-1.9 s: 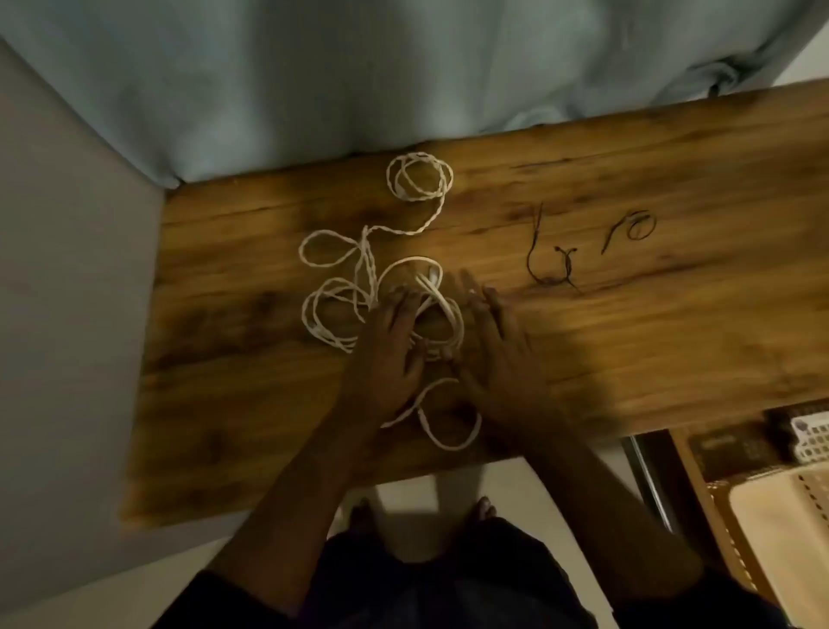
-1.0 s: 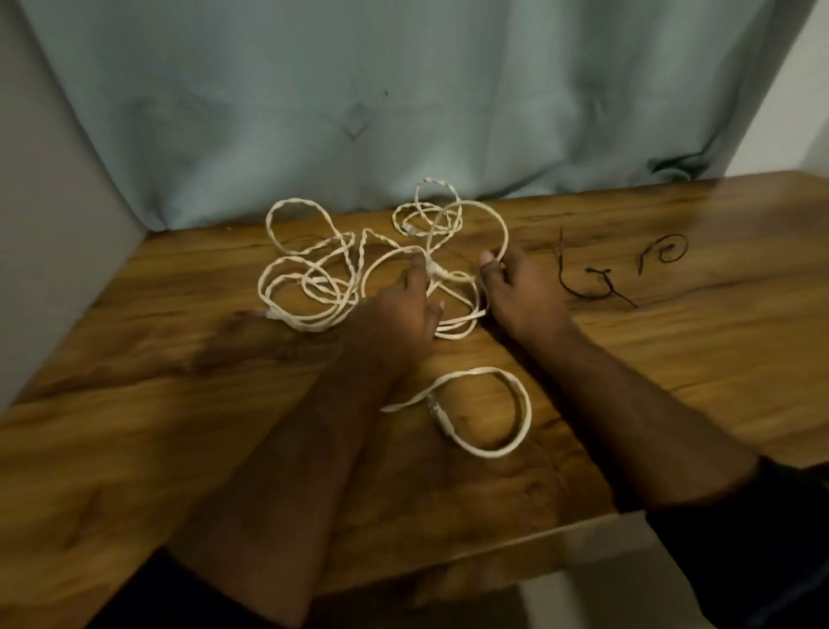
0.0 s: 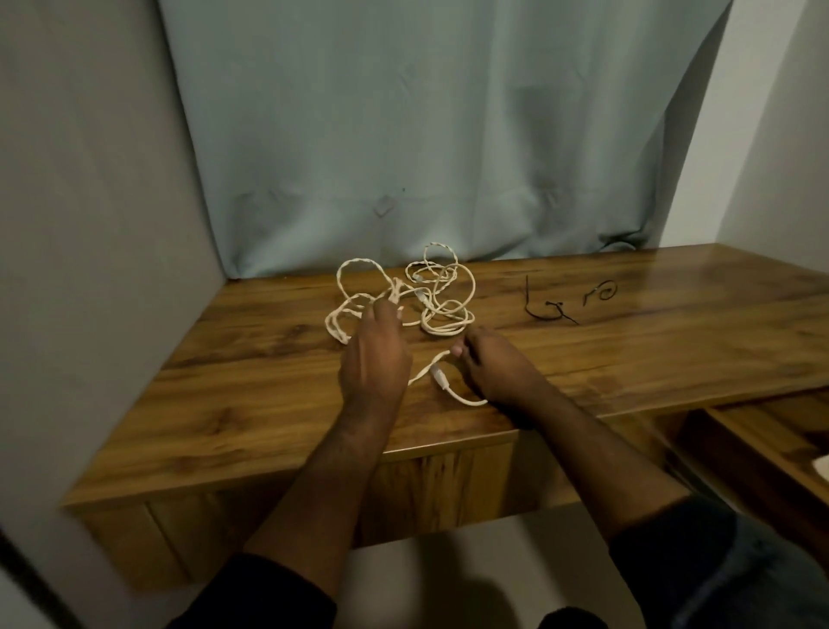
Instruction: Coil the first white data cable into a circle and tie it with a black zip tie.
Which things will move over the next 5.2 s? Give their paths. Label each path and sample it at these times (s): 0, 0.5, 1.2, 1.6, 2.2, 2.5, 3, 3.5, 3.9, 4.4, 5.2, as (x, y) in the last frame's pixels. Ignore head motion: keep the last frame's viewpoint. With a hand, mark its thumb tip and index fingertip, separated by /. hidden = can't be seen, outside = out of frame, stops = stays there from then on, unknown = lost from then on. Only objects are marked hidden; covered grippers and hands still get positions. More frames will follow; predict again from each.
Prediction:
white twisted data cable: (365, 309) (382, 294) (398, 287) (356, 217) (387, 273) (376, 307) (360, 315) (353, 313) (373, 322) (395, 284) (290, 288)
white tangled data cable: (440, 293) (440, 293) (432, 259) (438, 276) (435, 270) (433, 276) (423, 279) (435, 273) stops
left hand: (396, 314)/(392, 316) (345, 276)/(344, 289) (390, 267)/(397, 280) (324, 245)/(328, 226) (341, 246)/(372, 249) (320, 250)/(341, 261) (283, 274)/(311, 284) (308, 271)/(344, 289) (320, 284)/(339, 296) (360, 253)/(363, 256) (246, 301)/(253, 297)
right hand: (453, 347)/(458, 353) (406, 311)/(399, 316) (408, 286)/(409, 276) (457, 284)/(448, 284) (446, 271)/(449, 270) (432, 299)/(429, 292) (443, 259)/(448, 253) (374, 298)/(364, 313) (405, 297)/(394, 303) (445, 268)/(431, 273) (363, 312)/(361, 284)

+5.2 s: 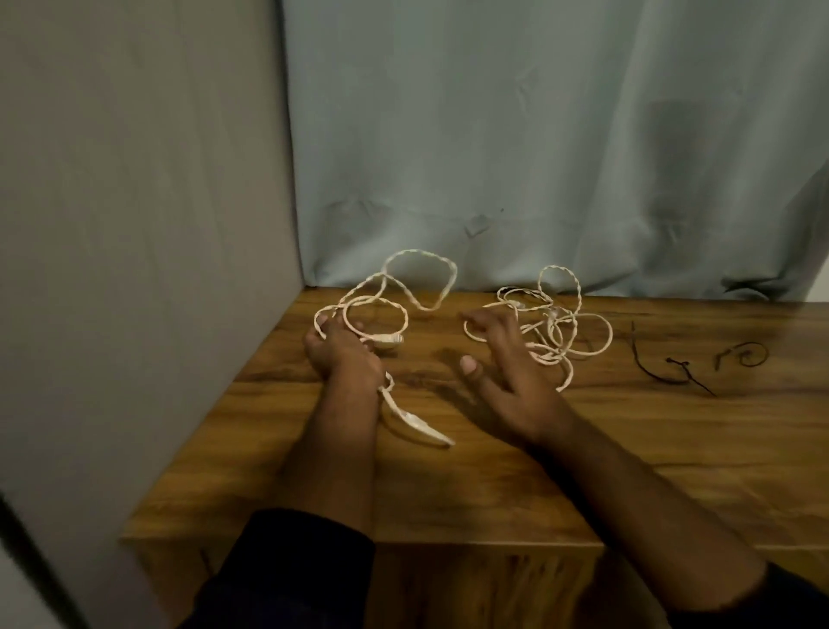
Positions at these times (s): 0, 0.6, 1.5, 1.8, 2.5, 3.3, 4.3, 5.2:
white twisted data cable: (376, 311) (347, 363) (374, 338) (374, 338) (385, 344) (476, 334) outside (715, 336)
left hand: (325, 317)/(333, 313) (408, 284)/(373, 272) (483, 298)/(470, 259) (449, 283)/(426, 250) (526, 318)/(520, 348) (450, 245)/(480, 272) outside/(823, 203) (742, 353)/(705, 360)
right hand: (462, 356)/(459, 319) (505, 327)/(488, 341) (490, 345)/(488, 334) (458, 369)/(457, 355) (499, 332)/(485, 361) (482, 382)/(527, 310) outside (721, 389)/(726, 391)

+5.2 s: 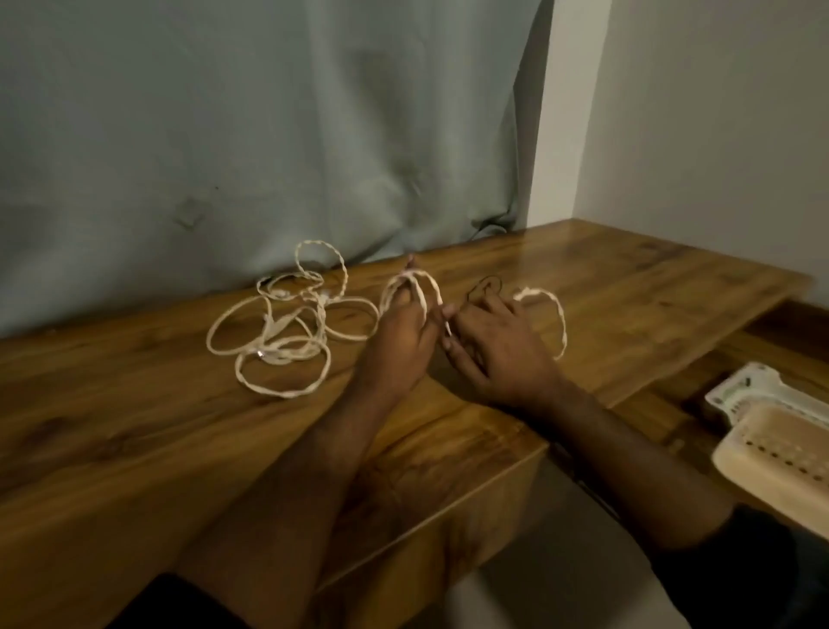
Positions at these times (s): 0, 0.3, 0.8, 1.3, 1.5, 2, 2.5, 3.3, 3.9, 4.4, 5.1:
white twisted data cable: (421, 288) (411, 314) (402, 341) (453, 341) (465, 345) (434, 339) (389, 326) (375, 304) (376, 314) (400, 352) (375, 298)
left hand: (451, 296)/(436, 308) (418, 291)/(441, 309) (334, 267)/(363, 296) (444, 337)/(432, 325) (443, 375)/(421, 328) (336, 281)/(340, 305) (346, 258)/(356, 289) (352, 248)/(379, 271) (377, 272)/(390, 264) (399, 294)/(434, 309) (388, 268)/(400, 285)
right hand: (447, 335)/(454, 334) (426, 356)/(428, 345) (448, 334)/(450, 322) (550, 290)/(541, 298) (546, 300)/(543, 292) (543, 307)/(535, 301) (517, 319)/(504, 304) (375, 316)/(372, 287) (406, 293)/(424, 271) (420, 310)/(417, 332) (416, 296)/(407, 294)

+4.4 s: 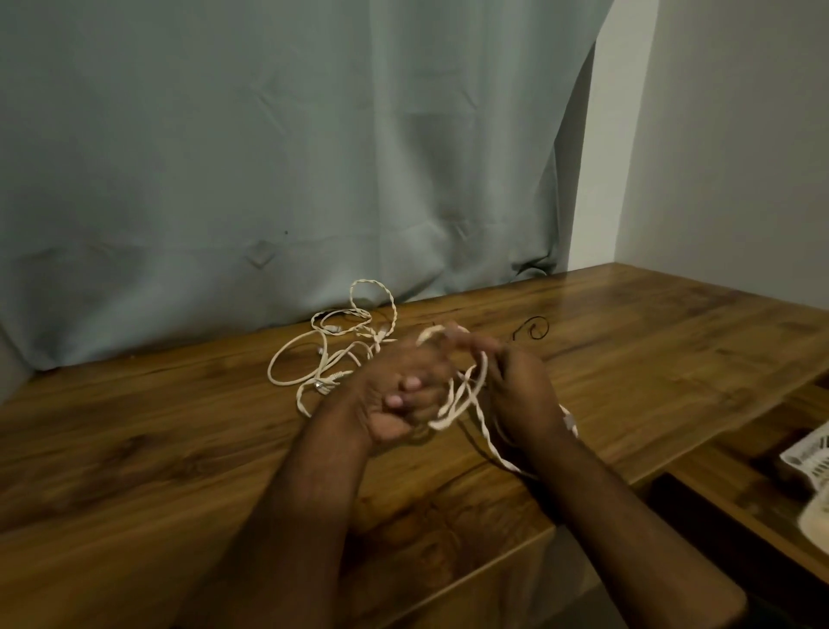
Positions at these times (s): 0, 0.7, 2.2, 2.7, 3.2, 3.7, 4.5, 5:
white twisted data cable: (460, 389) (438, 336) (367, 321) (465, 331) (411, 312) (385, 341) (469, 372) (379, 302)
left hand: (462, 333)/(492, 348) (447, 309)/(457, 325) (309, 263)/(345, 237) (484, 338)/(486, 363) (422, 296)/(429, 327) (356, 266)/(382, 277) (486, 407)/(480, 401) (413, 291)/(399, 272)
right hand: (472, 349)/(468, 371) (472, 336)/(462, 333) (438, 372)/(430, 410) (480, 336)/(490, 350) (441, 320)/(432, 347) (454, 410)/(469, 439) (492, 354)/(496, 370) (462, 404)/(462, 392)

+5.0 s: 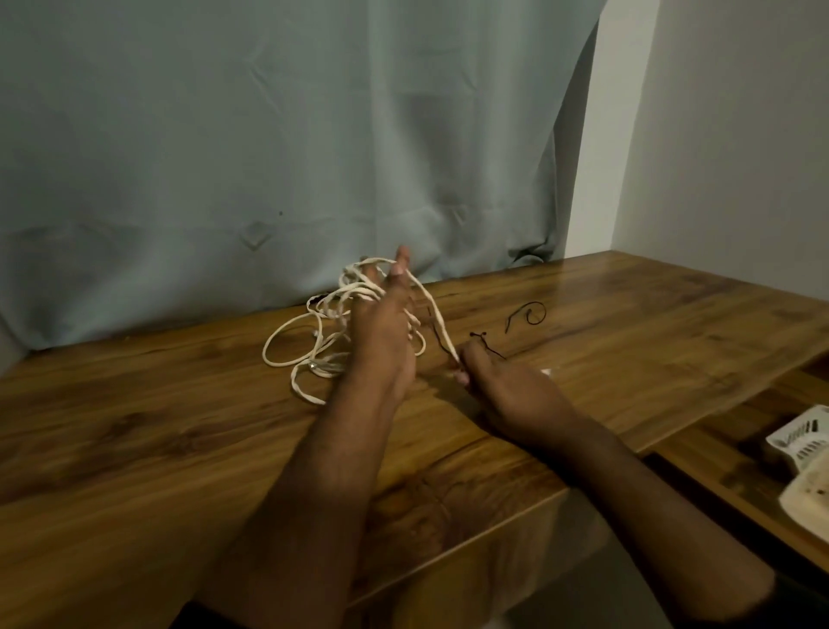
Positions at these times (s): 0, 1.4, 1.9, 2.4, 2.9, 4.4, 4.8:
white twisted data cable: (373, 283) (467, 334) (470, 345) (471, 335) (472, 337) (469, 384) (466, 370)
left hand: (407, 271)/(394, 253) (510, 350)/(505, 346) (492, 375)/(500, 348) (494, 366)/(500, 348) (501, 371)/(504, 330) (488, 317)/(474, 341) (461, 312)/(450, 334)
right hand: (455, 385)/(455, 373) (501, 336)/(501, 328) (506, 323)/(484, 329) (501, 323)/(488, 322) (499, 325)/(488, 343) (478, 344)/(465, 361) (514, 328)/(510, 332)

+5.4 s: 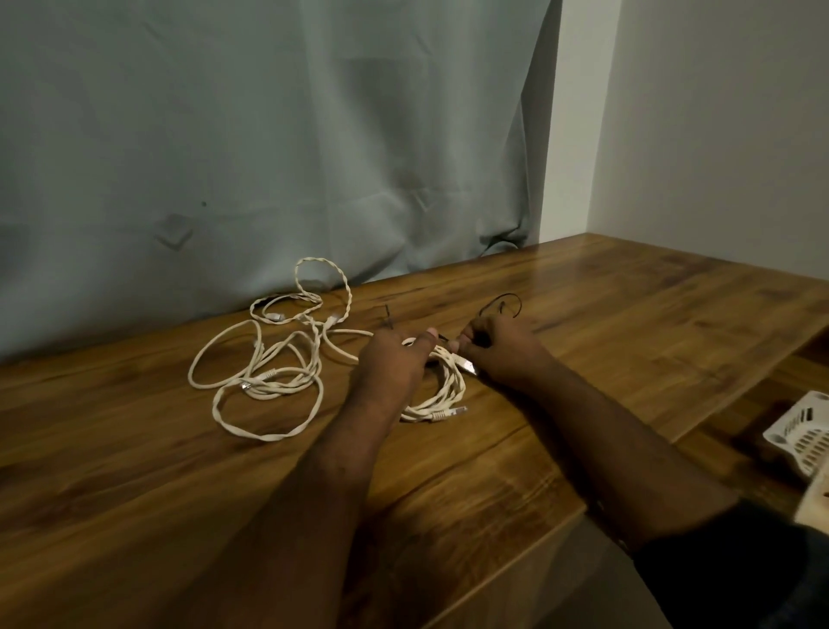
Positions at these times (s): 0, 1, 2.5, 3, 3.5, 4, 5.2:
white twisted data cable: (434, 380) (411, 373) (399, 344) (428, 366) (429, 342) (450, 332) (437, 349)
black zip tie: (444, 337) (469, 285) (409, 314) (453, 302) (427, 319) (432, 325) (449, 296)
left hand: (444, 317)/(430, 332) (406, 313)/(399, 327) (394, 277)/(399, 295) (443, 314)/(453, 321) (431, 272)/(431, 309) (441, 271)/(443, 284) (444, 288)/(441, 297)
right hand: (452, 344)/(462, 352) (480, 289)/(475, 297) (434, 313)/(437, 319) (455, 309)/(454, 307) (437, 341)/(430, 348) (421, 346)/(420, 344) (476, 282)/(468, 298)

